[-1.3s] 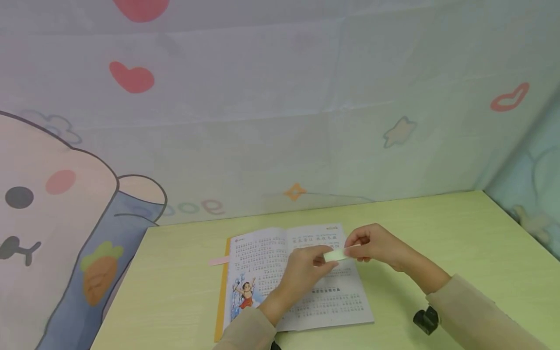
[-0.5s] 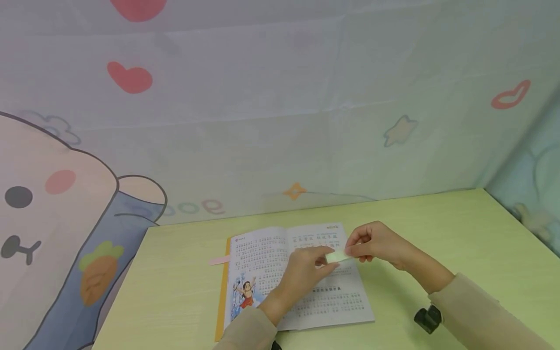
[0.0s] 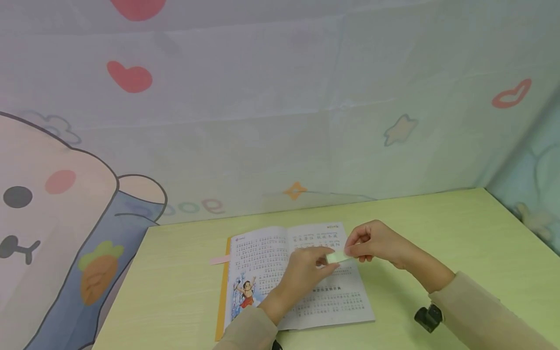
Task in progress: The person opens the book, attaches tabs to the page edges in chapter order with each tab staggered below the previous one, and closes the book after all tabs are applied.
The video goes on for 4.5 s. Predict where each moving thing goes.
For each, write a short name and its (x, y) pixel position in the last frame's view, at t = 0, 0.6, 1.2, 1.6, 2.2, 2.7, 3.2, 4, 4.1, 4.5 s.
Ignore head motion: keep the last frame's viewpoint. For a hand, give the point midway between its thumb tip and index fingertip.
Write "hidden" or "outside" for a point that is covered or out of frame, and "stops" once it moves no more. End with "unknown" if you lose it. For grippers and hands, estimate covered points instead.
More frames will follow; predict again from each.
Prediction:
light green sticky tab: (339, 256) (340, 257) (341, 257) (341, 256) (343, 253) (352, 239) stops
light green sticky tab pad: (339, 257) (340, 258) (341, 258) (342, 258) (345, 259) (352, 265) (373, 300) (379, 337) (378, 340) (377, 343)
left hand: (332, 254) (333, 256) (333, 256) (333, 255) (332, 257) (340, 263) (360, 295) (360, 330) stops
right hand: (340, 248) (342, 249) (343, 249) (343, 248) (346, 243) (355, 233) stops

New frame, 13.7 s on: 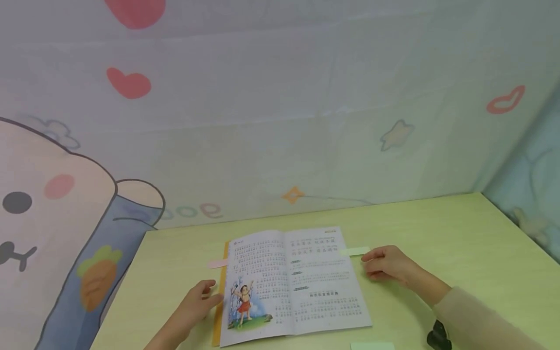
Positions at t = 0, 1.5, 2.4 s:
illustrated children's book: (291, 283) (291, 277) (316, 274)
left hand: (223, 281) (236, 255) (296, 234)
right hand: (355, 260) (348, 268) (345, 252)

